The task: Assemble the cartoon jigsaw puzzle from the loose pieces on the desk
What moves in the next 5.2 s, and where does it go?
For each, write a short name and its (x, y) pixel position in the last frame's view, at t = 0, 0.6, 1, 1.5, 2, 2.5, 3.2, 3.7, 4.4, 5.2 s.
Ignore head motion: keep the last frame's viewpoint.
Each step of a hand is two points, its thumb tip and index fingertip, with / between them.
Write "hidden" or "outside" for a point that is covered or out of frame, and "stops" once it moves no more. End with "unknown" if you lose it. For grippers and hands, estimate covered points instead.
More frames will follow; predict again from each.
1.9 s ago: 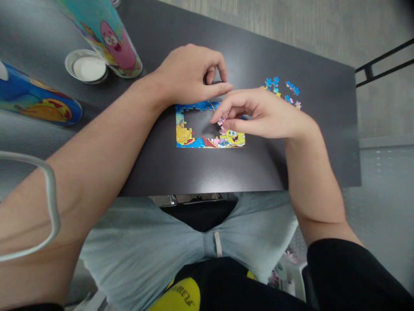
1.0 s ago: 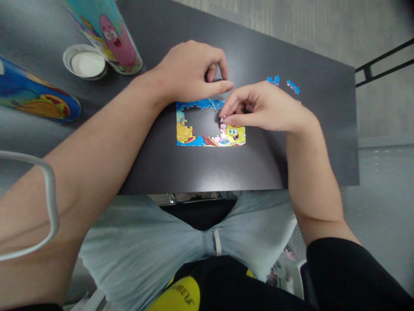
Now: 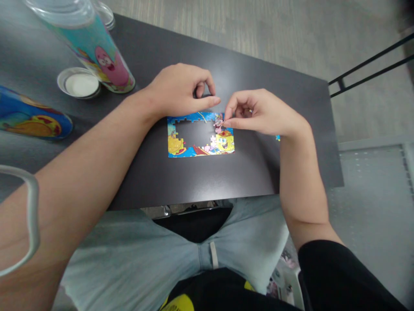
pink jigsaw piece: (220, 123) (226, 113) (220, 111) (207, 97) stops
pink jigsaw piece: hidden hidden hidden (262, 119) (260, 118) (258, 117) (259, 116) (237, 117) (210, 133) hidden
left hand: (217, 105)/(211, 99) (220, 109)/(212, 105) (224, 113)/(213, 110) (208, 90)/(197, 94) (206, 87)/(197, 89) (202, 87)/(196, 90) (203, 85)/(197, 87) (206, 87)/(199, 89) (207, 85)/(202, 92) (206, 100)/(200, 91)
right hand: (221, 136)/(227, 122) (224, 123)/(228, 118) (217, 124)/(223, 108) (264, 98)/(269, 97) (261, 123)/(262, 121) (261, 123)/(258, 119) (262, 123)/(261, 121) (235, 122)/(239, 114) (211, 139)/(207, 131) (256, 66)/(260, 68)

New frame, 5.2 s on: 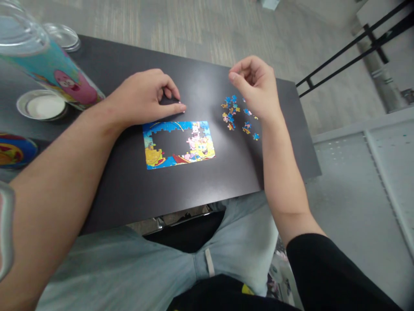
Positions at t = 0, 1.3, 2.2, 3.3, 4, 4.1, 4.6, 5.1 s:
pink jigsaw piece: (256, 117) (253, 114) (188, 144) (184, 153) hidden hidden hidden hidden
left hand: (182, 110)/(176, 102) (184, 105)/(174, 102) (185, 102)/(176, 104) (184, 103)/(175, 104) (182, 119)/(181, 107) (187, 120)/(184, 110) (186, 120)/(186, 109) (192, 122)/(184, 112)
right hand: (223, 75)/(228, 77) (258, 112)/(258, 108) (185, 154)/(187, 139) (185, 160)/(183, 145) (183, 120)/(190, 119) (186, 113)/(196, 109) (191, 112)/(192, 108) (183, 117)/(183, 104)

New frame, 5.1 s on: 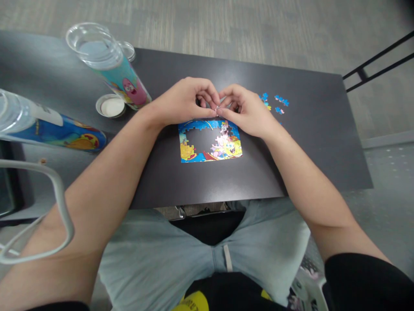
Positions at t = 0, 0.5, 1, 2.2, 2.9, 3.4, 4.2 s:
pink jigsaw piece: (217, 111) (213, 139) (213, 138) hidden hidden hidden hidden
blue and orange jigsaw piece: (254, 103) (254, 103) (254, 103) (254, 103) (251, 105) (237, 107) (248, 98)
left hand: (223, 119)/(215, 109) (214, 84)/(205, 86) (211, 88)/(207, 91) (210, 100)/(206, 100) (211, 101)/(206, 101) (213, 102)/(208, 102) (207, 98)/(205, 100)
right hand: (214, 114)/(214, 101) (210, 148)/(212, 141) (211, 146)/(209, 135) (251, 114)/(262, 106) (249, 111)/(254, 106) (233, 111)/(238, 106) (274, 90)/(272, 87)

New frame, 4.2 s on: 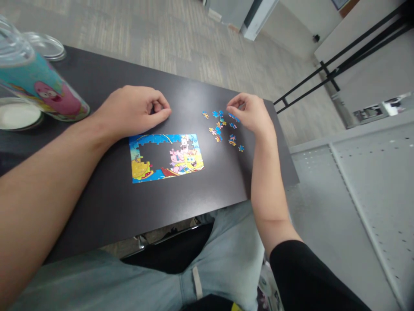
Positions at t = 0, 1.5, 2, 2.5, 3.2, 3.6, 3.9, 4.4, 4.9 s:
pink, orange and blue jigsaw piece: (219, 124) (214, 125) (206, 129) (206, 139) stops
yellow and pink jigsaw piece: (212, 130) (212, 130) (212, 130) (211, 131) (214, 133) (215, 135) (216, 137) (211, 135) (180, 148)
right hand: (228, 111)/(226, 108) (211, 128)/(216, 121) (200, 132)/(205, 124) (209, 140)/(215, 132) (213, 138)/(216, 136) (219, 137)/(218, 137) (223, 136)/(217, 139) (214, 142)/(217, 138) (177, 158)/(181, 147)

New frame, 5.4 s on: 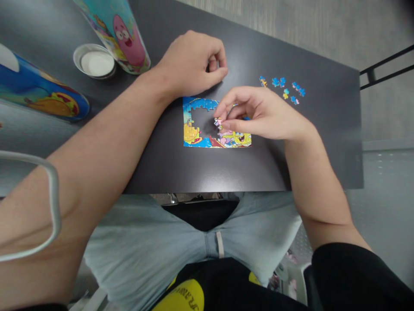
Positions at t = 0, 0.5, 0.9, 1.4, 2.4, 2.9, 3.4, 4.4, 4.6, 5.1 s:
pink, orange and blue jigsaw piece: (258, 110) (258, 110) (258, 110) (258, 110) (258, 110) (258, 110) (258, 110) (233, 114) (224, 116) (216, 124)
yellow and pink jigsaw piece: (218, 123) (217, 133) (217, 135) (218, 131) (216, 134) (216, 136) hidden hidden hidden hidden
right hand: (220, 136)/(217, 121) (214, 136)/(211, 135) (215, 139)/(212, 138) (215, 137)/(206, 124) (214, 147)/(213, 136) (215, 147)/(220, 139) (250, 86)/(260, 91) (230, 125)/(230, 112) (224, 130)/(222, 114) (213, 127)/(210, 122)

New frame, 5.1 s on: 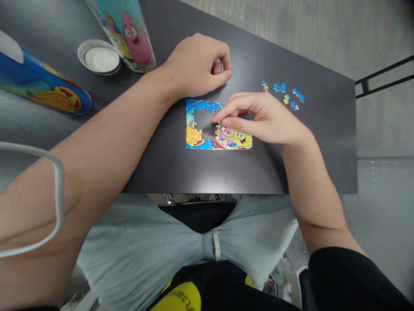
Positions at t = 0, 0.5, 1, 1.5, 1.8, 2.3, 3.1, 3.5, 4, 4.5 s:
right hand: (216, 128)/(213, 123) (219, 130)/(218, 123) (221, 125)/(217, 124) (224, 121)/(215, 122) (221, 130)/(230, 117) (221, 127)/(223, 124) (216, 127)/(221, 125) (216, 124)/(224, 120) (289, 61)/(293, 67) (267, 124)/(290, 119)

